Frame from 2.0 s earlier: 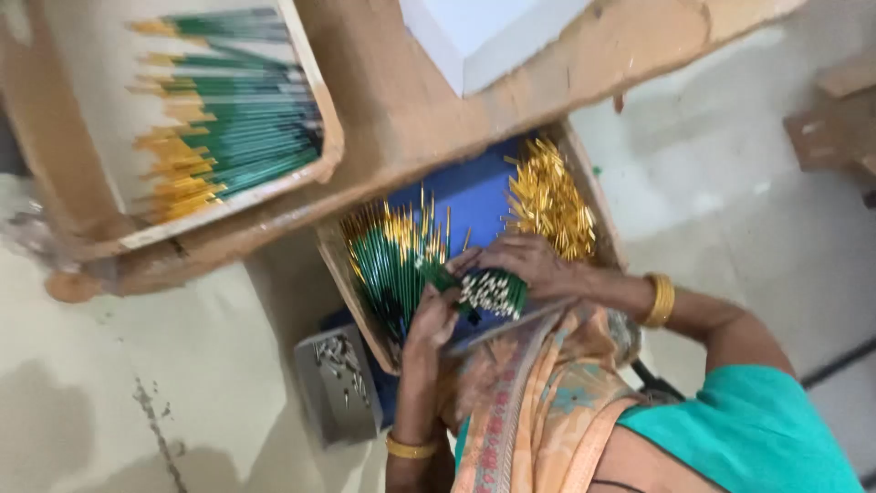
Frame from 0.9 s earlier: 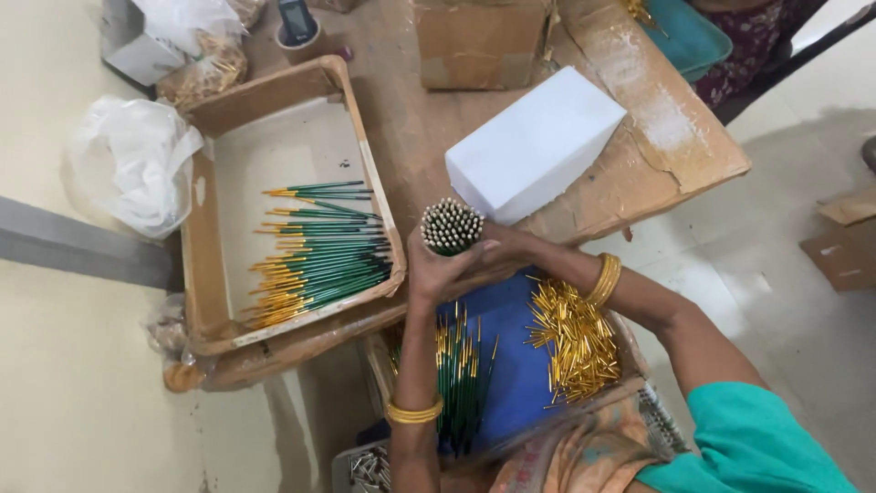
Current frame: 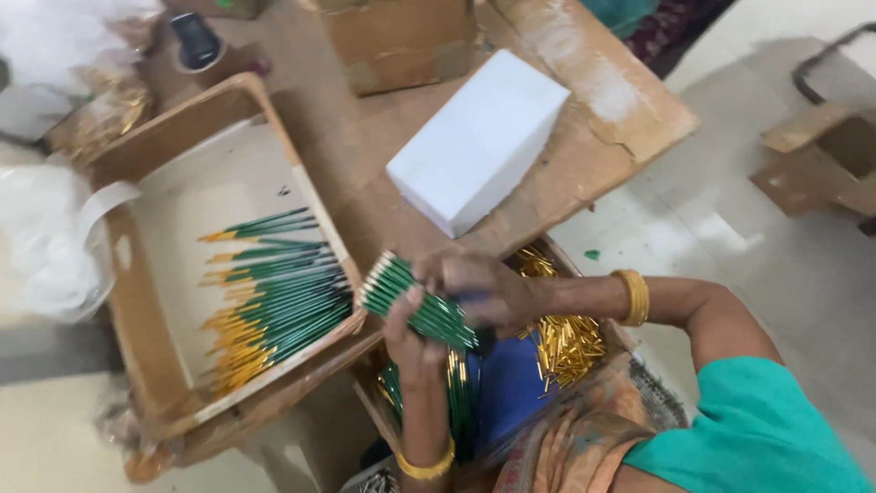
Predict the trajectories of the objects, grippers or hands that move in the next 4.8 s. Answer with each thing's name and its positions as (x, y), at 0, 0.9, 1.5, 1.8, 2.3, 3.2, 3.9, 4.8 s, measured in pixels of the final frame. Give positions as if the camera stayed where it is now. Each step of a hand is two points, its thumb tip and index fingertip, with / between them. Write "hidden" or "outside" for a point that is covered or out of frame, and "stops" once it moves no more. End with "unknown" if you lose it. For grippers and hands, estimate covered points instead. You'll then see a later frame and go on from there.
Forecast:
bundle of green brush handles: (427, 310) (603, 126) (611, 125) (600, 86) (505, 107) (495, 115) (636, 22) (677, 82)
white cardboard box cover: (479, 141) (475, 145) (400, 125) (301, 133) (290, 152) (306, 149) (453, 145) (455, 158)
left hand: (418, 295)/(411, 263) (480, 221)/(393, 165) (417, 217)/(357, 191) (346, 246)/(343, 211) (331, 264)/(333, 234) (340, 255)/(340, 226) (448, 213)/(386, 176) (467, 214)/(418, 170)
right hand: (453, 333)/(433, 307) (569, 122)/(592, 103) (582, 111)/(597, 105) (573, 70)/(593, 58) (473, 112)/(487, 101) (466, 120)/(477, 110) outside (649, 71)/(666, 65)

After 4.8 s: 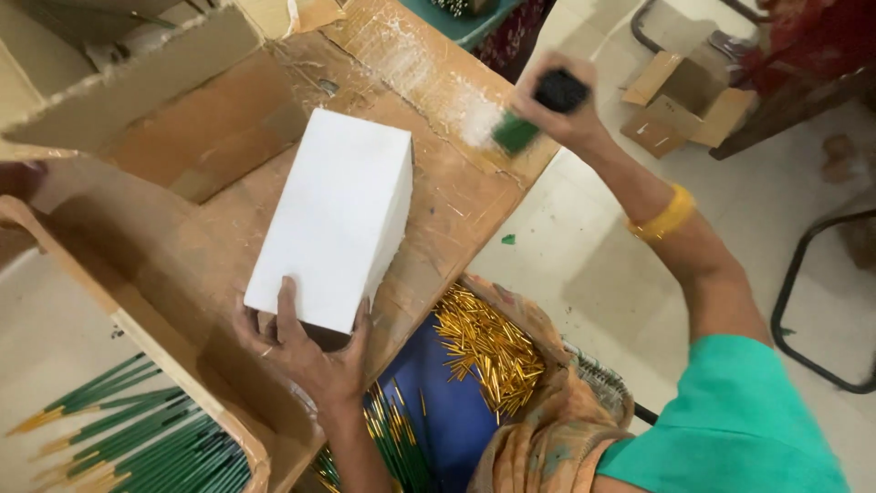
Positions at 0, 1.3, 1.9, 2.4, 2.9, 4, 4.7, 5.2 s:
bundle of green brush handles: (542, 107) (435, 460) (414, 458) (412, 476) (427, 472) (400, 482) stops
white cardboard box cover: (335, 223) (342, 323) stops
left hand: (365, 301)/(286, 279) (462, 460)/(447, 446) (447, 461)/(438, 453) (449, 476)/(440, 461) (464, 482)/(457, 469) (432, 477)/(410, 465) (437, 471)/(429, 463) (439, 482)/(433, 467)
right hand: (512, 100)/(527, 91) (514, 391)/(502, 379) (468, 370)/(451, 362) (439, 383)/(437, 385) (444, 395)/(447, 398) (454, 370)/(442, 363) (456, 367)/(439, 363) (436, 391)/(434, 395)

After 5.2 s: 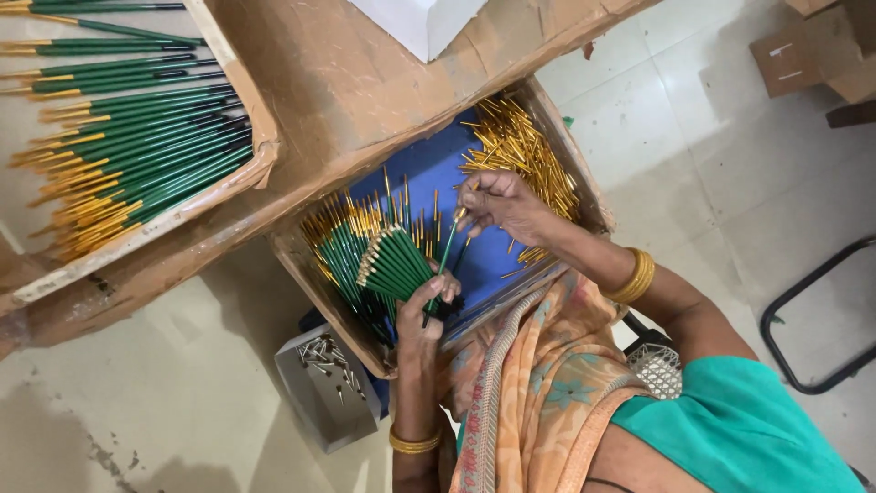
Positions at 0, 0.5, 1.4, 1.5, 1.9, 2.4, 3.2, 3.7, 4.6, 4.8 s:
bundle of green brush handles: (402, 270) (460, 282) (403, 277) (403, 277) (423, 282) (400, 274) (426, 285) (401, 273) (406, 279) (398, 274)
left hand: (438, 281)/(435, 268) (462, 286)/(450, 271) (441, 283)/(438, 271) (440, 285)/(439, 272) (447, 285)/(433, 274) (439, 283)/(429, 274) (450, 291)/(423, 274) (441, 277)/(429, 264) (441, 287)/(401, 277) (435, 279)/(417, 266)
right hand: (469, 195)/(463, 200) (471, 216)/(475, 224) (460, 202)/(456, 207) (460, 206)/(457, 213) (463, 219)/(463, 218) (451, 198)/(450, 199) (462, 209)/(469, 203) (461, 174)/(461, 171) (461, 178)/(462, 171) (452, 169)/(452, 163)

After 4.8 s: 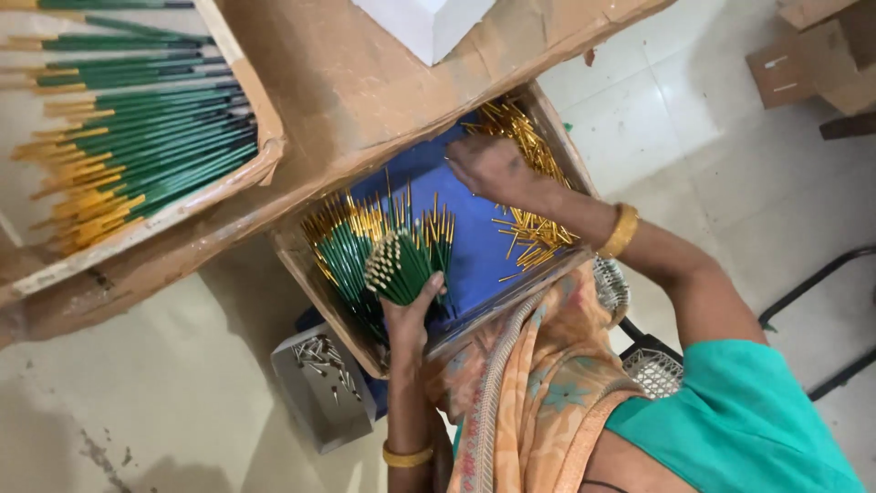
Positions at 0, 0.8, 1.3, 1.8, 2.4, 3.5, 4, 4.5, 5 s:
bundle of green brush handles: (401, 271) (427, 265) (408, 274) (396, 272) (421, 280) (418, 275) (397, 278) (407, 285) (377, 289)
left hand: (438, 276)/(420, 263) (462, 288)/(457, 277) (440, 285)/(421, 274) (435, 277)/(430, 268) (447, 283)/(435, 278) (452, 277)/(440, 265) (440, 281)/(431, 276) (443, 282)/(430, 274) (421, 290)/(413, 283)
right hand: (457, 167)/(457, 161) (473, 203)/(474, 211) (469, 166)/(484, 163) (455, 185)/(451, 187) (458, 209)/(468, 212) (457, 217)/(465, 225) (449, 223)/(448, 226) (459, 209)/(460, 215) (442, 191)/(435, 189)

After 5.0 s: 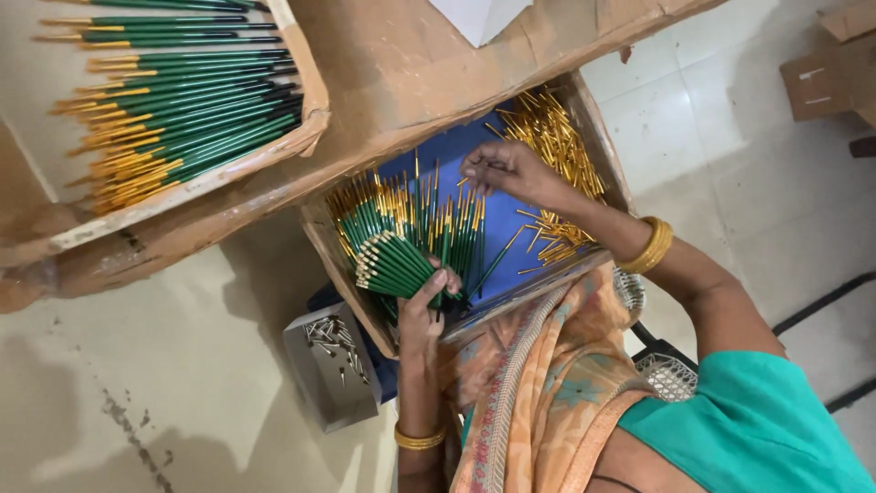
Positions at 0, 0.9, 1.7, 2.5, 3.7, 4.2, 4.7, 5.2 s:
bundle of green brush handles: (401, 268) (401, 265) (419, 260) (423, 266) (393, 252) (401, 232) (410, 223) (406, 231)
left hand: (444, 273)/(437, 266) (442, 267)/(435, 259) (458, 266)/(452, 257) (465, 264)/(454, 257) (424, 258)/(417, 242) (431, 240)/(423, 227) (434, 234)/(419, 223) (433, 242)/(420, 228)
right hand: (471, 176)/(464, 174) (496, 155)/(503, 156) (503, 158)/(500, 156) (496, 185)/(495, 182) outside outside outside unknown

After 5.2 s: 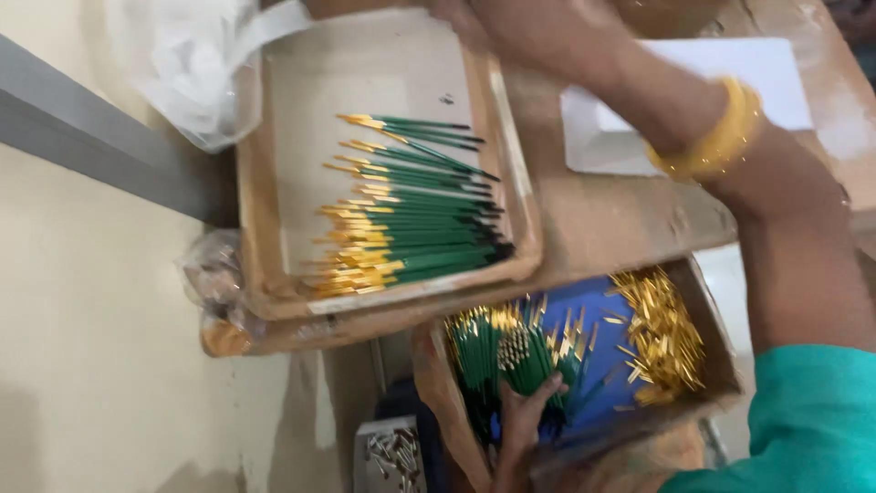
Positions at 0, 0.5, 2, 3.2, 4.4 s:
bundle of green brush handles: (524, 359) (534, 371) (544, 385) (554, 384) (536, 402)
left hand: (556, 374)/(534, 357) (571, 386)/(560, 372) (584, 400)/(575, 391) (592, 399)/(583, 388) (566, 418)/(541, 405)

